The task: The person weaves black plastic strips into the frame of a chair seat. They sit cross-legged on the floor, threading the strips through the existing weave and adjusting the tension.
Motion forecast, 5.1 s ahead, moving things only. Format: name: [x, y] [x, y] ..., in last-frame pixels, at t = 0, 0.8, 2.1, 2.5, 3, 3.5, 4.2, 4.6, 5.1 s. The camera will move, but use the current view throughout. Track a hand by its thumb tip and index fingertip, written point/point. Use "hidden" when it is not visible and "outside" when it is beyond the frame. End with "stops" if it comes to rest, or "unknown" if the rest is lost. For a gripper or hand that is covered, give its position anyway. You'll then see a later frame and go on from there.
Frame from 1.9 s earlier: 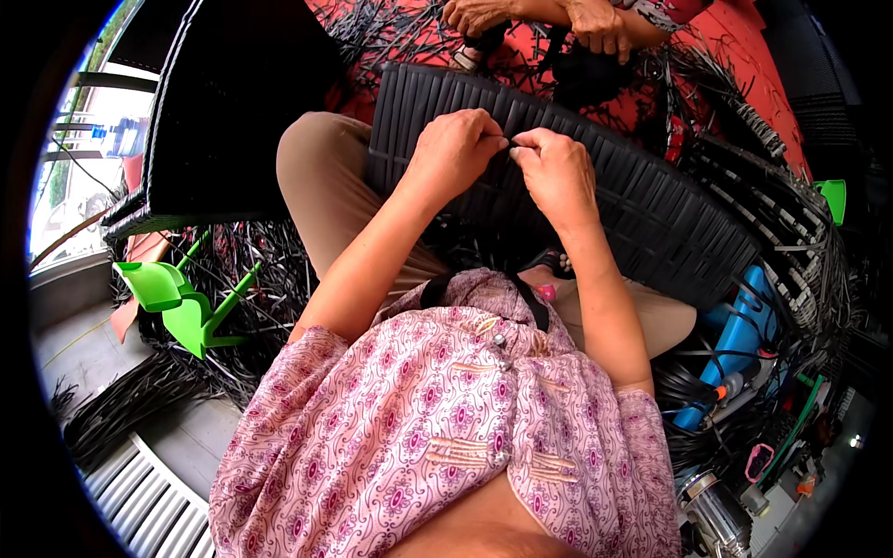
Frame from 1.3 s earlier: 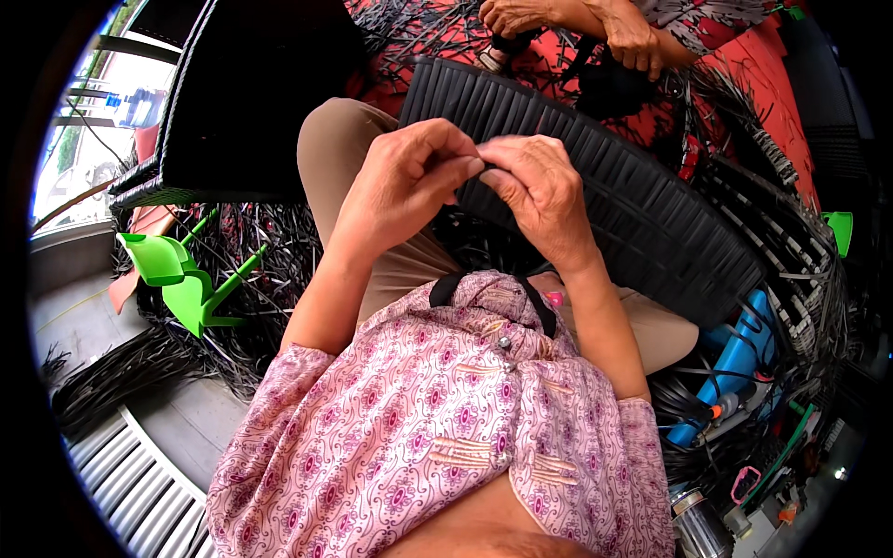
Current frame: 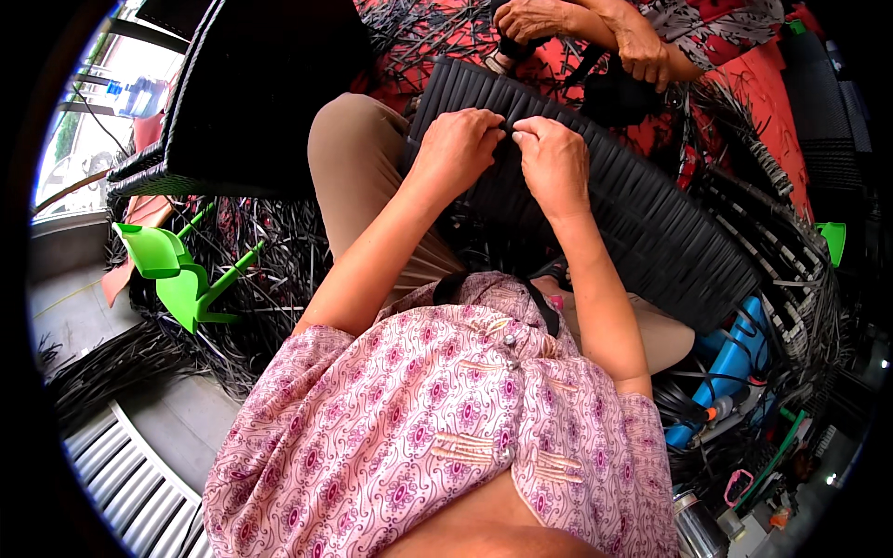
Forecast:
curved black woven chair panel: [597, 181] [584, 179] [584, 179] [584, 179] [584, 179] [584, 179] [584, 179] [584, 179] [579, 166]
black plastic weaving strip: [508, 128] [471, 129] [477, 140] [477, 125] [465, 137] [458, 182] [515, 138] [519, 140] [473, 108]
left hand: [498, 136]/[495, 121] [453, 114]/[452, 119] [464, 124]/[459, 118] [462, 121]/[455, 119] [461, 116]/[457, 117] [471, 122]/[459, 117] stops
right hand: [518, 132]/[519, 129] [485, 139]/[486, 129] [487, 146]/[490, 142] [488, 130]/[489, 126] [477, 142]/[477, 135] [471, 182]/[469, 168] [539, 103]/[538, 97] [546, 107]/[543, 101] [479, 120]/[483, 116]

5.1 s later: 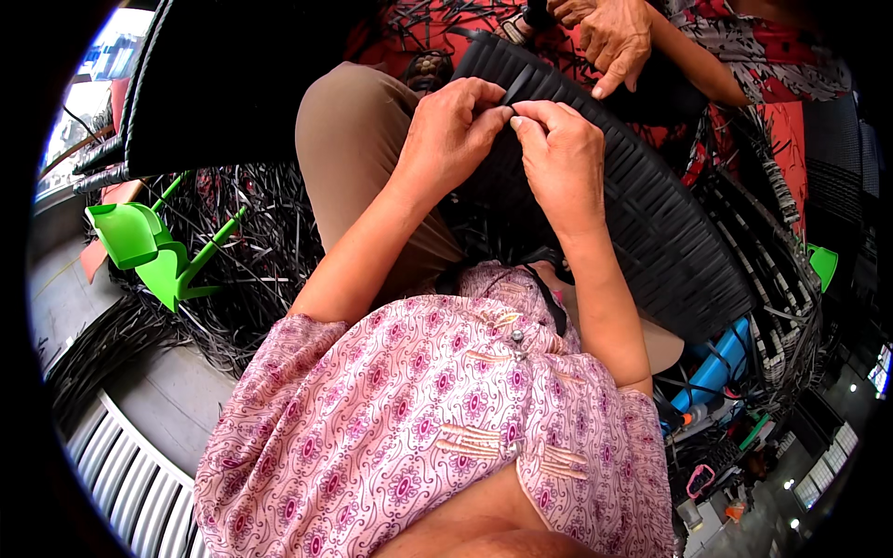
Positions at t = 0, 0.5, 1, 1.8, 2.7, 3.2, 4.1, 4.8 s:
curved black woven chair panel: [617, 181] [606, 185] [606, 185] [608, 184] [613, 197] stops
black plastic weaving strip: [512, 98] [464, 89] [454, 115] [479, 80] [469, 74] [464, 76] [435, 71] [440, 50]
left hand: [504, 112]/[495, 98] [454, 79]/[448, 83] [449, 114]/[441, 112] [463, 81]/[456, 66] [448, 77]/[449, 62] [455, 70]/[455, 58] [411, 61]/[412, 55] [418, 39]/[428, 8]
right hand: [519, 116]/[522, 110] [519, 111]/[536, 90] [463, 118]/[463, 105] [497, 81]/[499, 76] [486, 82]/[490, 76] [483, 83]/[485, 79] [481, 141]/[500, 107] [511, 151]/[527, 121]

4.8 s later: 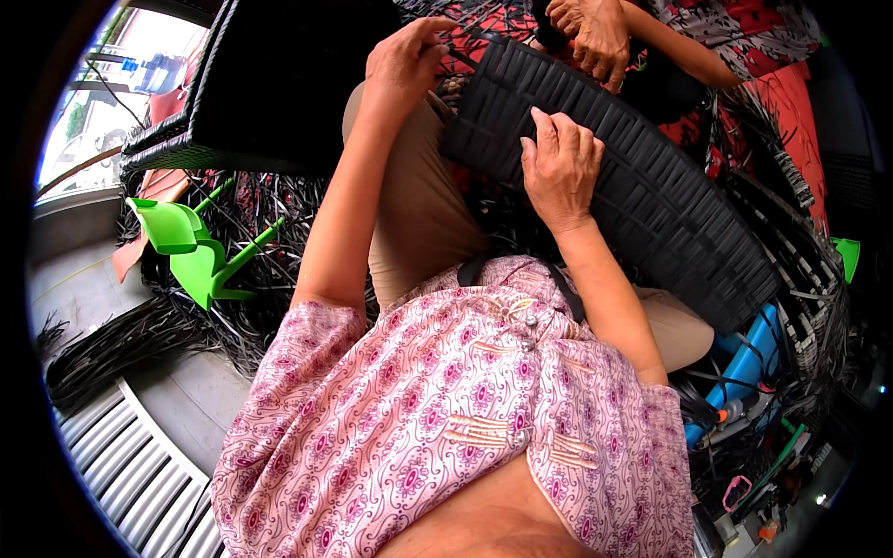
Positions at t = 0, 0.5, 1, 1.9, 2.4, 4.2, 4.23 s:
curved black woven chair panel: [622, 174] [623, 176] [627, 174] [659, 208] [643, 201] [645, 192] [643, 190]
black plastic weaving strip: [460, 56] [462, 52] [454, 68] [474, 83] stops
left hand: [442, 48]/[448, 22] [460, 59]/[465, 37] [439, 82]/[445, 53] [554, 181]/[573, 148] [577, 221]/[604, 191] [571, 229]/[599, 199] [571, 228]/[596, 199]
right hand: [527, 140]/[538, 110] [530, 138]/[540, 111] [531, 154]/[546, 127] [642, 227]/[665, 216] [677, 267]/[702, 263] [641, 201]/[672, 183] [623, 202]/[653, 179]

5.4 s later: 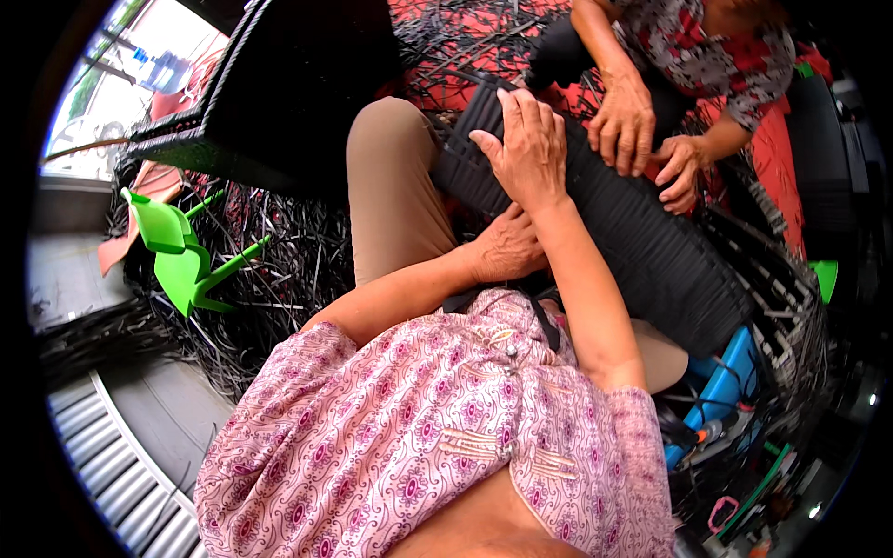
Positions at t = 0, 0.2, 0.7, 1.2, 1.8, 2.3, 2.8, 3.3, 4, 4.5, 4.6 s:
curved black woven chair panel: [603, 212] [608, 219] [598, 220] [606, 226] [623, 226] [632, 233] [636, 221] [637, 212] [616, 216] [612, 206] [612, 206]
black plastic weaving strip: hidden hidden hidden hidden hidden hidden hidden [577, 402] [607, 450] [637, 312] [608, 313]
left hand: [549, 252]/[567, 229] [550, 254]/[568, 224] [533, 249]/[555, 205] [485, 202]/[477, 141] [577, 279]/[616, 235] [582, 261]/[618, 212] [582, 265]/[618, 209] [583, 261]/[621, 208] [582, 260]/[614, 210] [616, 334]/[620, 327] [619, 311]/[624, 305]
right hand: [474, 136]/[505, 96] [513, 163]/[554, 132] [617, 276]/[640, 258] [657, 306]/[677, 296] [692, 334]/[710, 336] [616, 372]/[615, 368] [562, 350]/[559, 347] [568, 354]/[566, 353] [579, 406]/[573, 409] [630, 367]/[620, 361] [606, 360]/[596, 357]

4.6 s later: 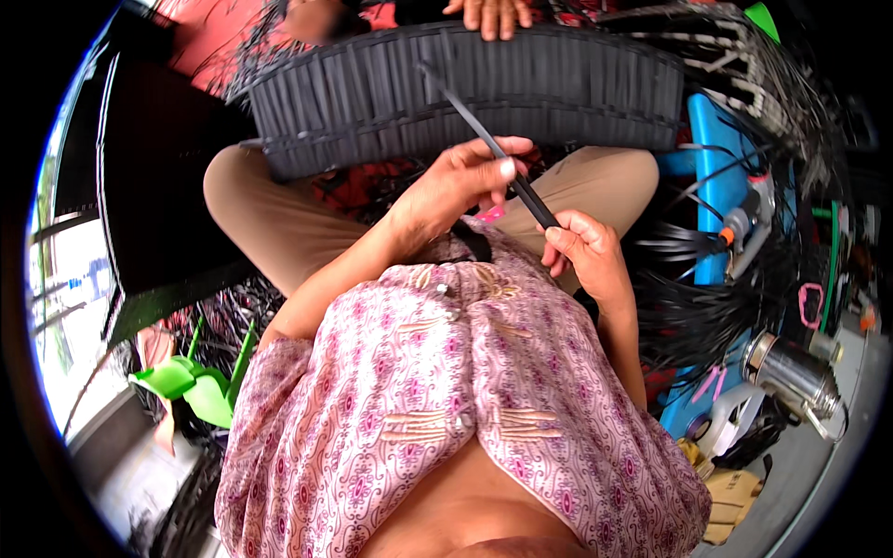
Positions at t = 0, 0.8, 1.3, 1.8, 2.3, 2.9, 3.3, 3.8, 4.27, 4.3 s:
curved black woven chair panel: [467, 91] [467, 91] [467, 91] [467, 91] [458, 73] [469, 80] [439, 73] [419, 104] [443, 131] [443, 131]
black plastic weaving strip: [513, 179] [526, 225] [524, 208] [541, 235] [651, 210] [655, 189] [663, 121] [619, 156] [593, 206] [581, 207]
left hand: [511, 169]/[525, 158] [522, 182]/[523, 199] [512, 182]/[507, 174] [437, 179]/[443, 166] [272, 148]/[266, 128] [260, 89]/[262, 107] [206, 72]/[212, 92] [190, 86]/[187, 107] [374, 91]/[387, 80] [420, 116]/[433, 99]
right hand: [553, 228]/[543, 231] [503, 124]/[490, 119] [517, 151]/[507, 149] [523, 180]/[508, 179] [691, 122]/[684, 117] [686, 107]/[682, 105] [654, 115]/[648, 115] [611, 161]/[605, 158] [598, 230]/[585, 229] [592, 236]/[579, 236]

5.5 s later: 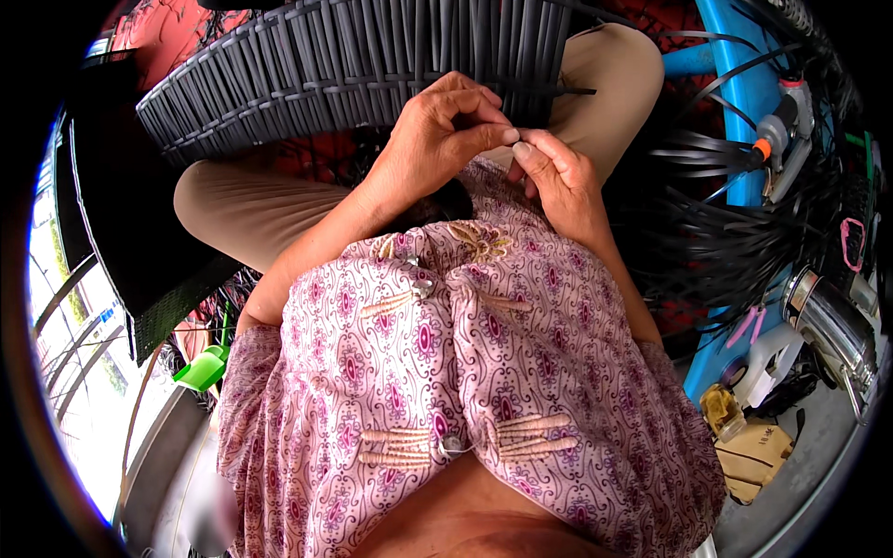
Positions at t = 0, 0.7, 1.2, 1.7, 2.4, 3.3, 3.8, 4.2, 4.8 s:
curved black woven chair panel: [356, 67] [356, 67] [356, 67] [360, 53] [358, 52] [355, 56] [355, 54] [355, 57] [337, 53]
black plastic weaving strip: [518, 137] [508, 144] [517, 131] [581, 44] [556, 45] [557, 65] [558, 59] [558, 54] [559, 63]
left hand: [504, 135]/[502, 127] [500, 132]/[503, 131] [512, 123]/[515, 116] [544, 71]/[531, 50] [544, 56]/[519, 44] [542, 58]/[524, 43] [548, 59]/[539, 35] [542, 60]/[539, 35] [533, 65]/[547, 36]
right hand: [519, 144]/[510, 142] [514, 154]/[508, 145] [523, 139]/[521, 138] [589, 54]/[581, 51] [562, 41]/[553, 39] [567, 58]/[559, 67] [568, 54]/[560, 55] [569, 47]/[560, 48] [566, 53]/[562, 55]

